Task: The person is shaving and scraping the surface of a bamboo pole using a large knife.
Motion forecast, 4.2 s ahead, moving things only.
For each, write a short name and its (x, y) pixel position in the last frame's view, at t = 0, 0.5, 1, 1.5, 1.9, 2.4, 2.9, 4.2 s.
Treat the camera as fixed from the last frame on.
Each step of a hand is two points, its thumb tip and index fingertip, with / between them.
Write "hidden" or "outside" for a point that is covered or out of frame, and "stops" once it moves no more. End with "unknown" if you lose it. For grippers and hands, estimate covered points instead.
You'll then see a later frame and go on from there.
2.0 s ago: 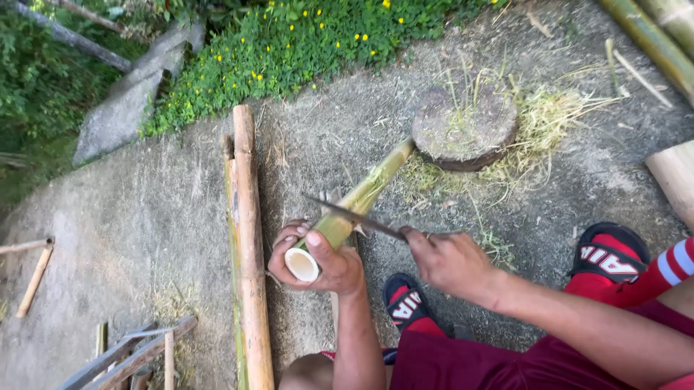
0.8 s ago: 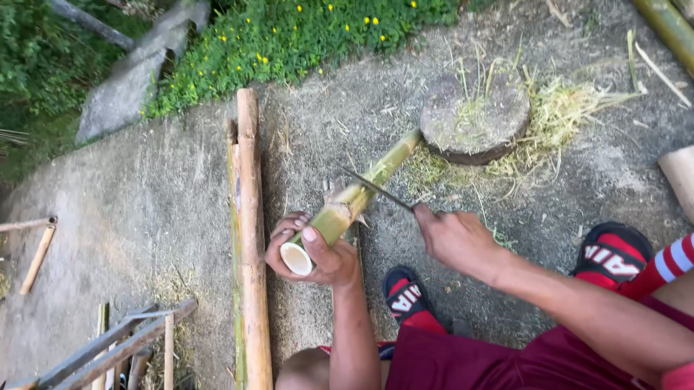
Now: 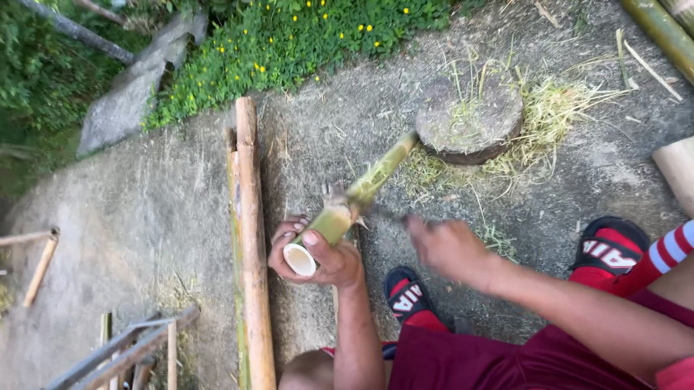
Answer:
slender green scraped bamboo pole: (360, 196) (354, 191) (356, 195) (354, 192) (360, 195) (351, 196) (332, 183) (175, 127)
large knife with wooden handle: (393, 217) (381, 219) (403, 194) (412, 184) (408, 190) (428, 183) (464, 162) (621, 155)
left hand: (306, 233)/(289, 235) (305, 235)/(285, 237) (301, 234)/(285, 237) (291, 231)/(275, 236) (302, 235)/(283, 239) (286, 230)/(270, 234) (346, 170)/(330, 166) (213, 117)/(111, 122)
right hand: (427, 228)/(416, 220) (418, 229)/(412, 226) (431, 216)/(420, 210) (446, 215)/(434, 204) (440, 213)/(427, 206) (461, 213)/(448, 201) (456, 181)/(442, 175) (642, 134)/(638, 126)

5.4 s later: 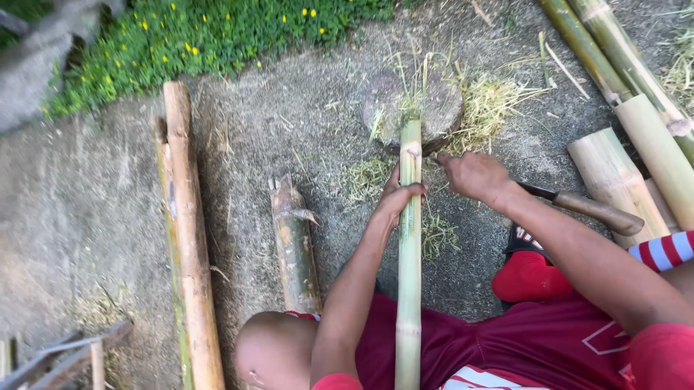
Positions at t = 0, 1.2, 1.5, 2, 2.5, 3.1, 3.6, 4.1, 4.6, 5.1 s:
large knife with wooden handle: (537, 192) (518, 148) (517, 154) (510, 162) (512, 162) (516, 154) (516, 153) (514, 155) (517, 153) (521, 149)
left hand: (427, 193)/(407, 157) (422, 188)/(401, 158) (423, 187)/(403, 159) (422, 180)/(403, 160) stops
right hand: (444, 168)/(442, 162) (436, 161)/(430, 153) (433, 168)/(427, 161) (427, 163)/(430, 160) (433, 163)/(427, 159) (434, 159)/(428, 155) (430, 169)/(426, 162) (429, 163)/(427, 155) (434, 161)/(432, 159) (438, 165)/(429, 161)

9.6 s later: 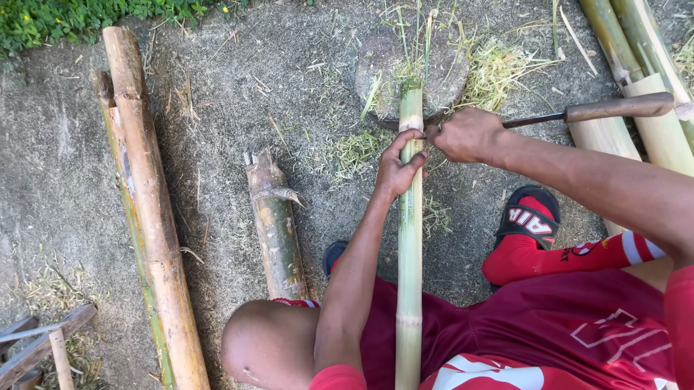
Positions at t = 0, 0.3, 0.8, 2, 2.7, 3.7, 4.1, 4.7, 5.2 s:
left hand: (425, 155)/(422, 134) (424, 156)/(419, 129) (425, 153)/(419, 128) (426, 156)/(421, 131) (425, 155)/(422, 132) (424, 156)/(395, 113) (428, 156)/(397, 115) (429, 159)/(400, 116) (426, 159)/(425, 141)

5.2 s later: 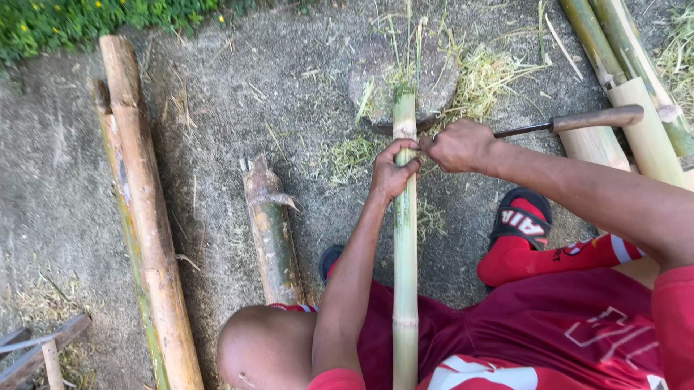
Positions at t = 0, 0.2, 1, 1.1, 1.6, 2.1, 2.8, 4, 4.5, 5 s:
slender green scraped bamboo pole: (404, 258) (404, 257) (405, 260) (403, 254) (412, 274) (412, 274) (404, 271) (362, 163) (152, 205) (305, 169)
large knife with wooden handle: (528, 129) (527, 125) (524, 130) (526, 130) (512, 217) (482, 285) (440, 147) (458, 16) (482, 107) (452, 139)
left hand: (420, 162)/(418, 144) (418, 159)/(414, 135) (419, 163)/(412, 134) (420, 163)/(414, 132) (284, 125)/(301, 112) (225, 268)/(228, 239) (209, 274)/(194, 259) unknown
right hand: (439, 150)/(435, 143) (441, 141)/(439, 138) (442, 142)/(433, 139) (430, 147)/(439, 143) (468, 133)/(463, 150) (472, 276)/(465, 260) (423, 151)/(422, 143) (393, 70)/(362, 2) (475, 111)/(465, 108) (456, 191)/(456, 150)

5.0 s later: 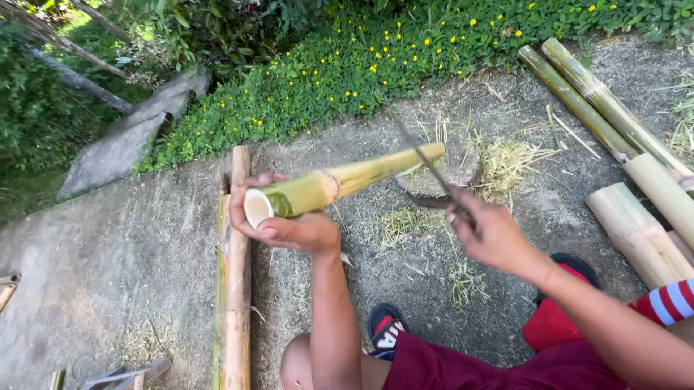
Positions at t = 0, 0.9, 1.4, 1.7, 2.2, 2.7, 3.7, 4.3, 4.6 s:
slender green scraped bamboo pole: (347, 179) (360, 163) (385, 171) (373, 176) (350, 195) stops
large knife with wooden handle: (445, 184) (414, 187) (380, 217) (380, 219) (389, 208) (400, 209) (390, 238) (381, 241) (414, 198)
left hand: (261, 237)/(238, 194) (293, 224)/(273, 213) (313, 232)/(290, 222) (300, 238)/(281, 229) (285, 266)/(269, 255) (278, 257)/(263, 247) (282, 271)/(271, 258) (283, 270)/(273, 260) (273, 264)/(263, 256)
right hand: (452, 218)/(448, 191) (421, 221)/(423, 205) (418, 244)/(415, 220) (413, 253)/(411, 228) (406, 254)/(404, 236) (421, 239)/(423, 228) (421, 262)/(418, 241) (417, 254)/(419, 251) (434, 223)/(435, 225)

